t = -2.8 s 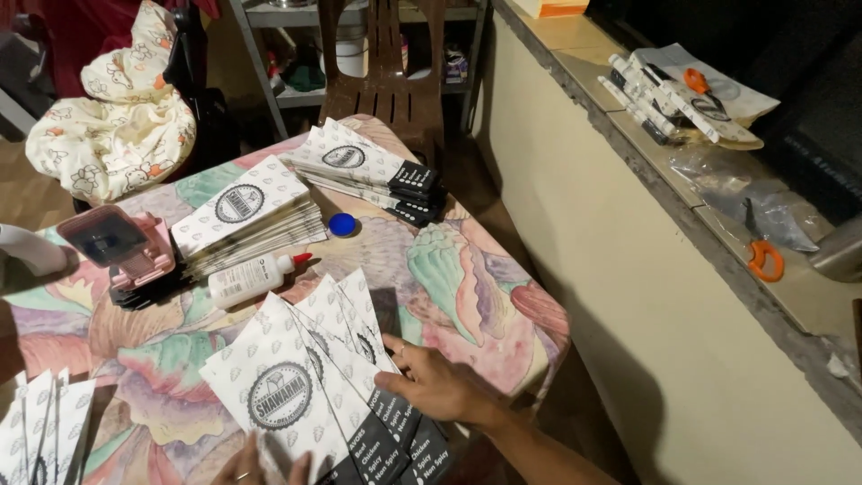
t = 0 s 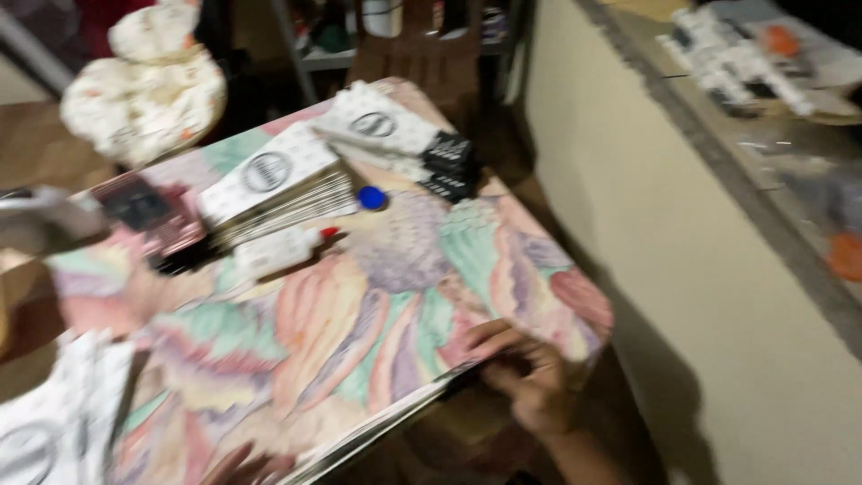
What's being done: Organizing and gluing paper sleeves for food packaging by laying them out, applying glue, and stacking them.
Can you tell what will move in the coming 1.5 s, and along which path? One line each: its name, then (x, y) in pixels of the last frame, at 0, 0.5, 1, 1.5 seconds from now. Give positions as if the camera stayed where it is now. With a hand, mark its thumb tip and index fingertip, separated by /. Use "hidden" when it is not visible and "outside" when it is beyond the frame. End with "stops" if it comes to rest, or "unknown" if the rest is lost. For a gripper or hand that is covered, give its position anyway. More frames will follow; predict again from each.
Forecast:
left hand: outside/(252, 445) outside/(261, 425) outside/(283, 418) (295, 481)/(285, 422)
right hand: (481, 368)/(479, 358) (526, 347)/(500, 315) (512, 358)/(505, 354) (515, 351)/(508, 345)

